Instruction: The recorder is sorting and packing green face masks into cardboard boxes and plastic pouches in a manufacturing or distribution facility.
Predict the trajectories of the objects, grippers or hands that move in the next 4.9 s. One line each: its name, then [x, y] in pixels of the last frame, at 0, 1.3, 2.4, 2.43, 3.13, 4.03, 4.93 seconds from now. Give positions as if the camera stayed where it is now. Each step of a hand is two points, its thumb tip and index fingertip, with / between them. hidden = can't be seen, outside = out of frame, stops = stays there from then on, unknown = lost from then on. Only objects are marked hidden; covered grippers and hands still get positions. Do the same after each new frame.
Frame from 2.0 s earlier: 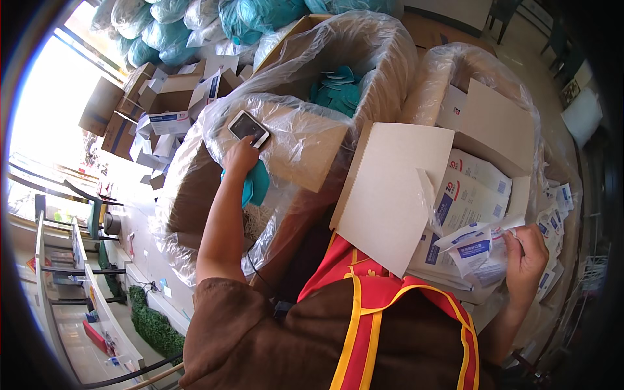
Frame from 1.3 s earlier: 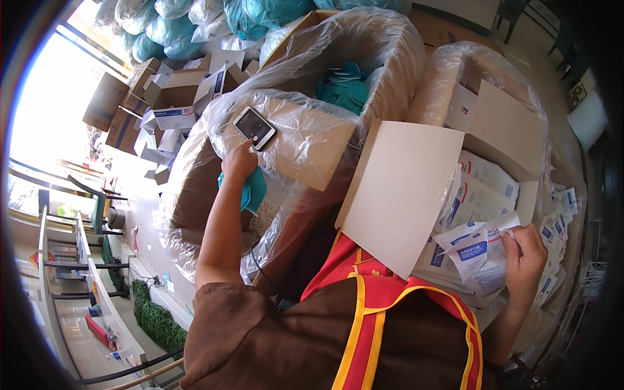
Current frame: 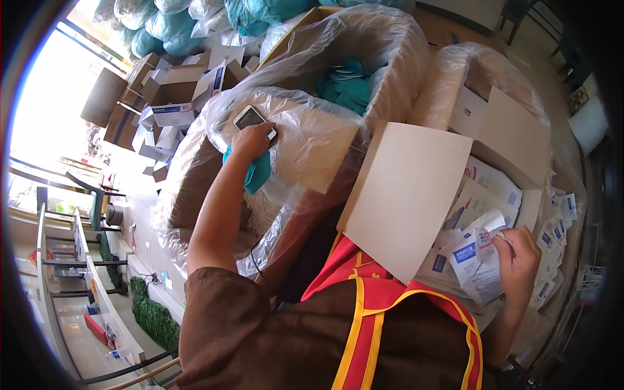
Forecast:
stack of teal masks: [254, 173] [292, 178] [244, 168] [244, 168] [404, 239] [411, 251] [404, 263]
white printed mask pouches: [475, 259] [472, 256] [473, 261] [473, 258] [487, 256] [479, 270] [473, 280]
left hand: [264, 137]/[270, 122] [283, 136]/[272, 120] [246, 124]/[243, 113] [243, 123]/[243, 114] [453, 164]/[451, 166] [465, 215]/[465, 206] [457, 235]/[466, 230]
right hand: [498, 240]/[505, 238] [493, 237]/[499, 235] [492, 242]/[499, 242] [492, 241]/[498, 241] [493, 221]/[500, 208] [486, 239]/[495, 230] [478, 252]/[487, 246]

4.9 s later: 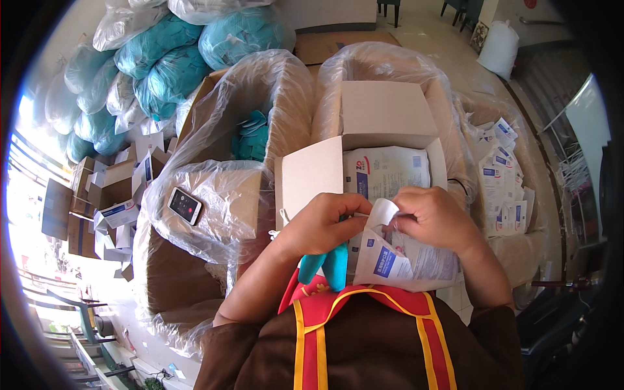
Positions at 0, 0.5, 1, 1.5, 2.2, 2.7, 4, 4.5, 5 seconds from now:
stack of teal masks: [326, 266] [339, 268] [336, 262] [337, 271] [339, 271] [295, 250] [213, 252] [296, 281] [322, 281]
white printed mask pouches: [402, 252] [394, 257] [391, 255] [395, 253] [383, 260] [389, 265] [391, 257] [397, 255] [398, 260]
left hand: [361, 222]/[370, 214] [371, 214]/[369, 214] [362, 207]/[362, 206] [362, 220]/[367, 214] [362, 208]/[361, 210] [306, 196]/[301, 188] [198, 215]/[194, 206] [337, 224]/[349, 211] [363, 242]/[377, 229]
right hand: [392, 227]/[397, 217] [390, 227]/[388, 221] [390, 232]/[397, 225] [390, 225]/[395, 216] [383, 248]/[391, 246] [406, 267]/[425, 255] [402, 238]/[416, 233] [408, 223]/[418, 219] [399, 234]/[418, 228]

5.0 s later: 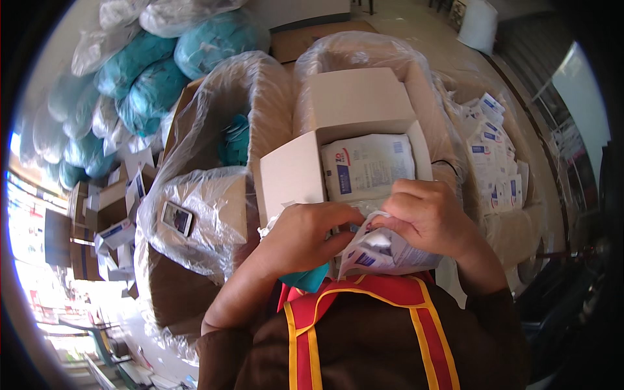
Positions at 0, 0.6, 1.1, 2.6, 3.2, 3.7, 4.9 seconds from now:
stack of teal masks: [307, 279] [322, 272] [276, 244] [299, 239] [337, 245] [333, 250] [324, 253]
white printed mask pouches: [382, 251] [388, 249] [452, 191] hidden hidden hidden hidden
white printed mask pouches: [369, 166] [369, 166] [369, 166] [363, 180] [375, 198] [382, 209] [382, 229]
left hand: [345, 236]/[358, 221] [362, 227]/[365, 209] [263, 173]/[260, 167] [311, 175]/[306, 165] [352, 181]/[347, 178] [339, 174]/[337, 185] [344, 194]/[340, 194]
right hand: [380, 224]/[399, 216] [375, 221]/[390, 211] [477, 159]/[474, 155] [384, 184]/[384, 167] [379, 189]/[383, 176] [360, 216]/[363, 217] [364, 199]/[371, 194]

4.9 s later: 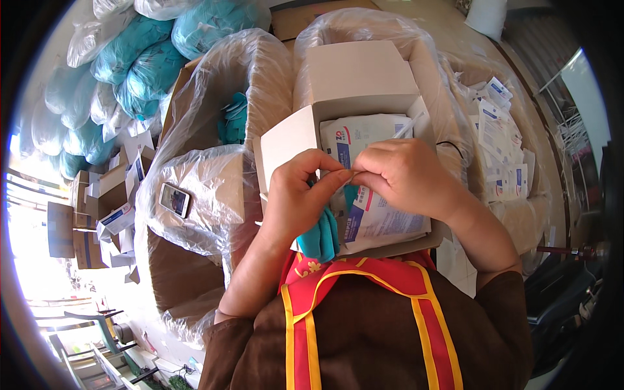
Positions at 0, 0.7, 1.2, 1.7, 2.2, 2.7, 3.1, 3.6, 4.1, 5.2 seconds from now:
stack of teal masks: [320, 236] [281, 207] [312, 247] [319, 262] [307, 255] [315, 255] [315, 250] [319, 243] [321, 234] [330, 218]
white printed mask pouches: [382, 213] [397, 198] [392, 211] [389, 216] [388, 214] [386, 208] [391, 208] [385, 180] [417, 173] hidden
folded teal masks: [350, 196] [390, 178] [372, 197] [364, 203] [361, 199] [347, 206] [356, 209] [346, 184] [355, 171] [364, 130]
left hand: [342, 174]/[338, 174] [294, 145]/[288, 137] [342, 200]/[349, 183] [354, 216]/[359, 183] [349, 206]/[346, 185] [349, 210]/[345, 193] [354, 207]/[353, 188] [345, 185]/[343, 177] [328, 171]/[326, 157] [340, 134]/[340, 124]
right hand: [363, 180]/[371, 174] [399, 181]/[408, 179] [388, 173]/[400, 168] [381, 171]/[386, 168] [375, 186]/[385, 182] [374, 206]/[375, 180] [411, 215]/[412, 153] [409, 209]/[420, 151] [451, 179]/[454, 165] [413, 139]/[413, 117]

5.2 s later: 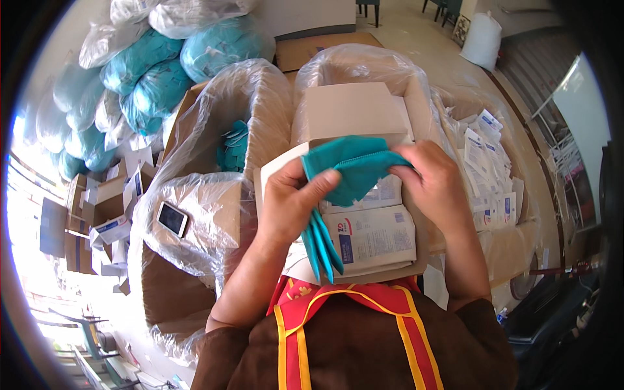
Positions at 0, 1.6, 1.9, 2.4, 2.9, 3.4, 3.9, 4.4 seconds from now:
stack of teal masks: [320, 246] [318, 200] [329, 195] [244, 245] [231, 245] [306, 253] [315, 261] [311, 265]
white printed mask pouches: hidden [353, 182] [353, 182] [353, 182] [357, 186] [356, 206] [361, 196] [360, 197]
left hand: [332, 171]/[332, 162] [275, 143]/[294, 160] [269, 168]/[293, 159] [181, 175]/[199, 200] [188, 185]/[198, 201] [334, 209]/[336, 196] [333, 205]/[332, 198] [331, 209]/[332, 206]
right hand: [398, 176]/[398, 156] [344, 219]/[335, 172] [359, 200]/[352, 155] [324, 239]/[311, 186] [363, 179]/[355, 160] [379, 200]/[380, 192] [363, 205]/[360, 200] [360, 212]/[355, 196]

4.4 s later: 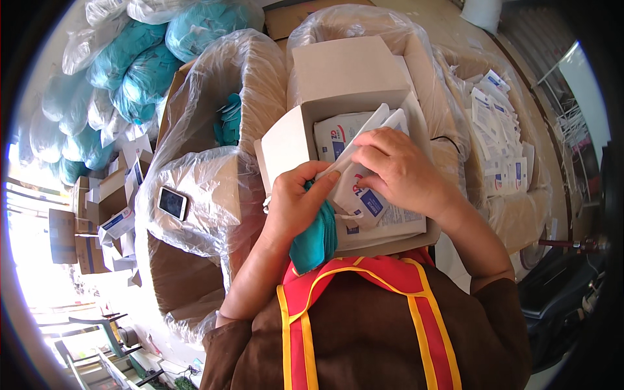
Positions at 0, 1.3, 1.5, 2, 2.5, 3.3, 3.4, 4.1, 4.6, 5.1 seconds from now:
stack of teal masks: [314, 239] [310, 214] [307, 217] [301, 222] [295, 197] [310, 254] [314, 254] [339, 237] [324, 204] [334, 214]
white printed mask pouches: [363, 161] [360, 129] [356, 132] [356, 172] [392, 162] [374, 206] [372, 214] [413, 169] [507, 109] hidden
clear-backed pouch with teal mask: hidden [378, 206] [366, 234] [380, 221] [382, 226] [385, 235] [376, 240] [384, 222] [387, 207] [387, 207]
folded teal masks: hidden hidden hidden hidden [381, 161] hidden hidden [377, 165] [350, 120] [368, 127]
left hand: [332, 176]/[332, 172] [323, 141]/[319, 148] [312, 137]/[315, 148] [338, 167]/[340, 160] [291, 119]/[299, 126] [343, 209]/[355, 172] [340, 216]/[348, 182] [365, 185]/[370, 155] [328, 132]/[317, 128] [358, 145]/[340, 135]
right hand: [364, 177]/[357, 160] [345, 150]/[345, 145] [352, 202]/[349, 198] [363, 164]/[358, 148] [371, 245]/[371, 242] [366, 184]/[371, 182] [353, 193]/[359, 187] [453, 172]/[456, 151] [520, 132]/[515, 132] [410, 126]/[410, 86]

